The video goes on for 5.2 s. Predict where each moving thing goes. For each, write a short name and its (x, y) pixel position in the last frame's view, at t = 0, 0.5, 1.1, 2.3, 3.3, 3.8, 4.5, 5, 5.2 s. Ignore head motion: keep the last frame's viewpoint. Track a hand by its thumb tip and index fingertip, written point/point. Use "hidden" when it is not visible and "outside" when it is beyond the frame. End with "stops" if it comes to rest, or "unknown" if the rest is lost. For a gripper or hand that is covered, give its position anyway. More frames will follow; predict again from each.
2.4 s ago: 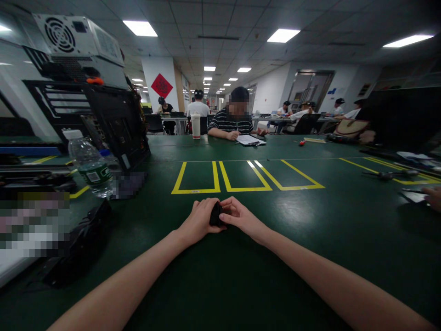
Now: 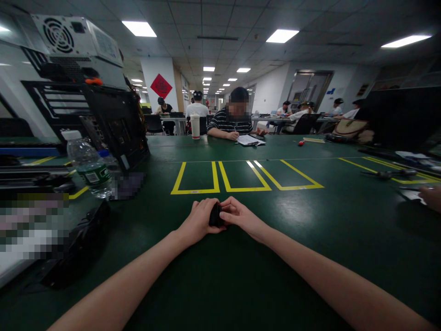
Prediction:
right hand: (223, 215)/(221, 208) (223, 224)/(221, 209) (223, 224)/(221, 209) (224, 223)/(221, 208) (222, 216)/(220, 208) (223, 214)/(221, 208) (222, 217)/(220, 208) (222, 217)/(220, 208) (223, 220)/(221, 207)

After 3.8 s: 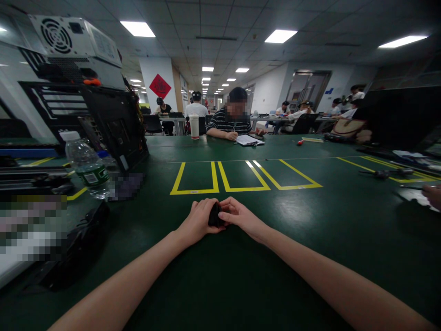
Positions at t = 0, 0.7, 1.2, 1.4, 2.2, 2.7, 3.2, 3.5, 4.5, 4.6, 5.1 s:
right hand: (222, 214)/(220, 208) (221, 217)/(219, 208) (221, 216)/(219, 208) (222, 220)/(220, 207) (222, 225)/(221, 209) (221, 222)/(220, 209) (220, 220)/(220, 209) (222, 215)/(220, 208) (222, 226)/(220, 209) (222, 218)/(220, 209) (223, 221)/(221, 209)

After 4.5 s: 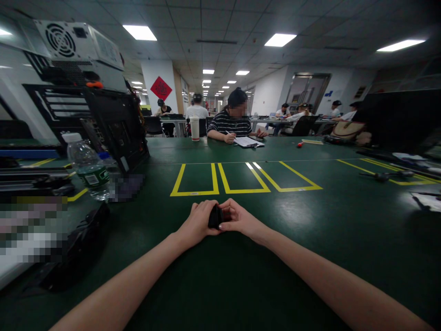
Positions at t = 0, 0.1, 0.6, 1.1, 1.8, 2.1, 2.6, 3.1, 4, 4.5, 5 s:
right hand: (222, 228)/(220, 211) (222, 220)/(220, 211) (223, 223)/(222, 211) (224, 228)/(222, 210) (222, 227)/(220, 211) (221, 218)/(220, 209) (224, 230)/(223, 210) (220, 220)/(218, 213) (220, 222)/(219, 214) (221, 215)/(218, 212) (222, 213)/(219, 212)

